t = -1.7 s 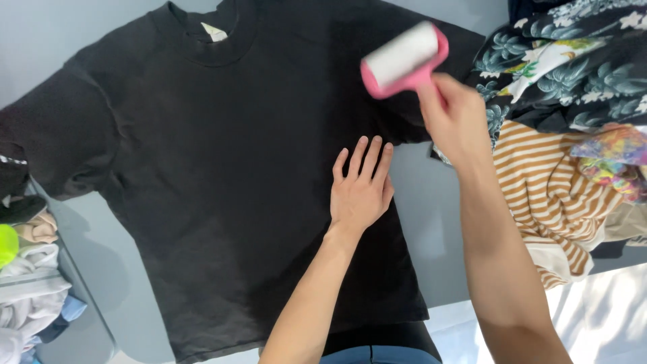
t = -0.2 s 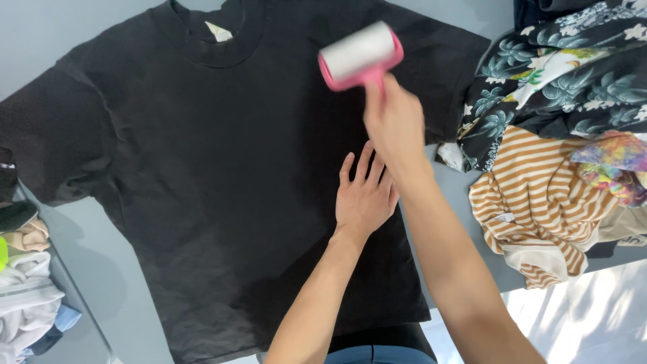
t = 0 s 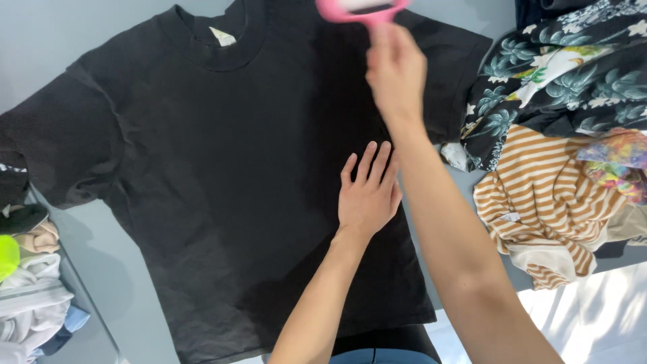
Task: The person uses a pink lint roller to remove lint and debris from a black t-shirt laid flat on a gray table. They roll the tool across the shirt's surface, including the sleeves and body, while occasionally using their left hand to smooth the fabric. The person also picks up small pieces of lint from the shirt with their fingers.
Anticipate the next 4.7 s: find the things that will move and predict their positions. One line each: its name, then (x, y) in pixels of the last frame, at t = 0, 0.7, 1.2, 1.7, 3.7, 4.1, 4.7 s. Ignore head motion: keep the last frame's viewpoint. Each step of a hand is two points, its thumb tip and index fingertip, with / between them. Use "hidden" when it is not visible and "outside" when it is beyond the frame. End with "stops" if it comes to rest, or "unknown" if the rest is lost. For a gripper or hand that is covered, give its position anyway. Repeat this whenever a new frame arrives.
pink lint roller: (366, 12) (454, 69) (458, 69) (457, 68) (573, 89) (489, 133) (474, 126)
left hand: (394, 178)/(397, 153) (364, 80)/(354, 86) (352, 58)/(348, 67) (364, 86)/(361, 93) unknown
right hand: (383, 30)/(375, 42) (462, 95)/(444, 91) (463, 95)/(447, 86) (463, 95)/(445, 85) (581, 116)/(559, 127) (504, 151)/(503, 156) (488, 139)/(496, 137)

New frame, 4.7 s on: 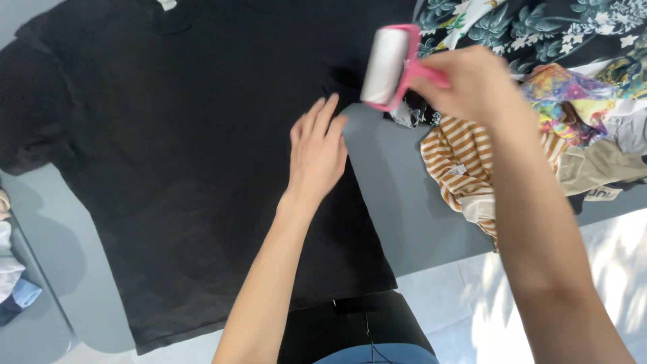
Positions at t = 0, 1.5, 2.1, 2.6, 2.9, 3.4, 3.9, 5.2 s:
pink lint roller: (397, 69) (415, 68) (410, 26) outside (459, 0) (373, 166) (298, 256) (393, 225)
left hand: (336, 139)/(344, 120) (320, 115)/(338, 91) (318, 109)/(338, 98) (325, 115)/(339, 101) (334, 114)/(342, 100) (316, 292)/(320, 288) (186, 336)/(165, 327) (243, 311)/(251, 302)
right hand: (409, 78)/(422, 80) (431, 68)/(451, 78) (420, 25)/(441, 32) (410, 2)/(426, 14) (443, 24)/outside (396, 181)/(389, 173) (312, 265)/(314, 254) (399, 249)/(396, 242)

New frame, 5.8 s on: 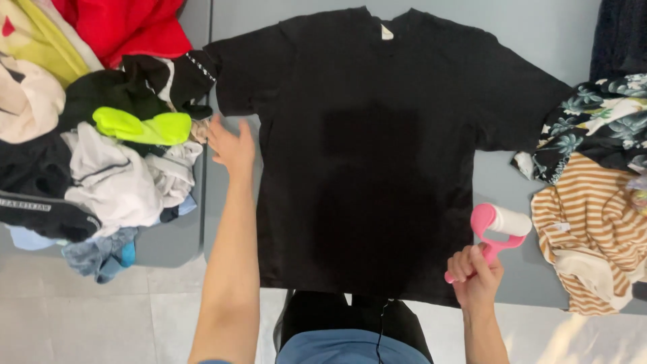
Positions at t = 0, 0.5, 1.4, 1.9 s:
pink lint roller: (496, 233) (414, 176) (398, 94) (434, 112)
black t-shirt: (372, 150) (369, 155) (405, 170) (404, 165)
left hand: (243, 125)/(219, 118) (250, 107)/(244, 100) (380, 217)/(384, 215) (371, 200)/(374, 201)
right hand: (472, 246)/(475, 269) (383, 195)/(398, 210) (349, 127)/(380, 114) (390, 130)/(400, 137)

